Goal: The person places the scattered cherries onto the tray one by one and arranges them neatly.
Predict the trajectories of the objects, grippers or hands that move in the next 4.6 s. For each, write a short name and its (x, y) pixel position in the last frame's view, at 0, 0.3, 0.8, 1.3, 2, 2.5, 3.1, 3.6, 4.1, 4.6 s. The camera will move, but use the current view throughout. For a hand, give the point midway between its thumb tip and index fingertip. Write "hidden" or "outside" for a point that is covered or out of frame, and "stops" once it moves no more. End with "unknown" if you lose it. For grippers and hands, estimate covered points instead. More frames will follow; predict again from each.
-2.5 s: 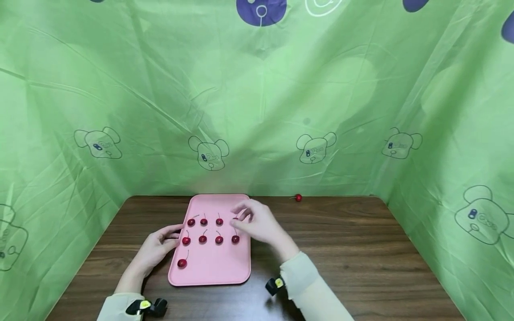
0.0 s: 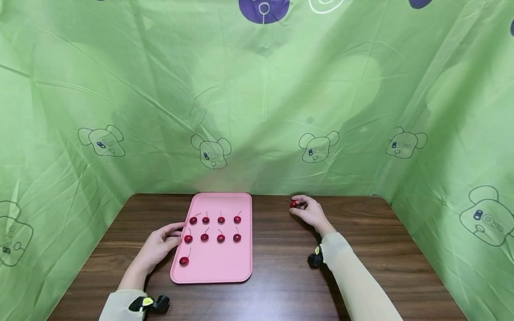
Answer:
red cherry with stem: (294, 204) (293, 204) (296, 204) (297, 204) (296, 204) (295, 203) (280, 203) (256, 209) (224, 231) (204, 246)
right hand: (291, 205) (291, 205) (293, 206) (297, 206) (295, 206) (294, 205) (278, 205) (253, 212) (221, 235) (201, 251)

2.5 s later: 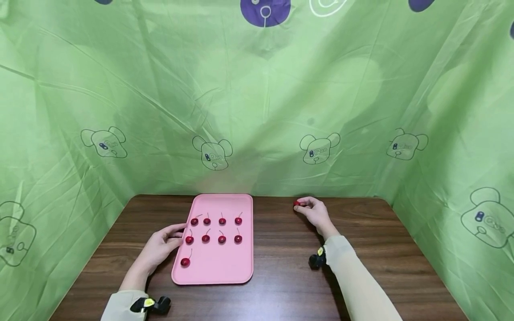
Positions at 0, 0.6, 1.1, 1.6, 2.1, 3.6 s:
red cherry with stem: (296, 204) (281, 204) (257, 210) (226, 232) (206, 247) (204, 260)
right hand: (295, 206) (279, 206) (254, 214) (222, 236) (202, 252) (201, 265)

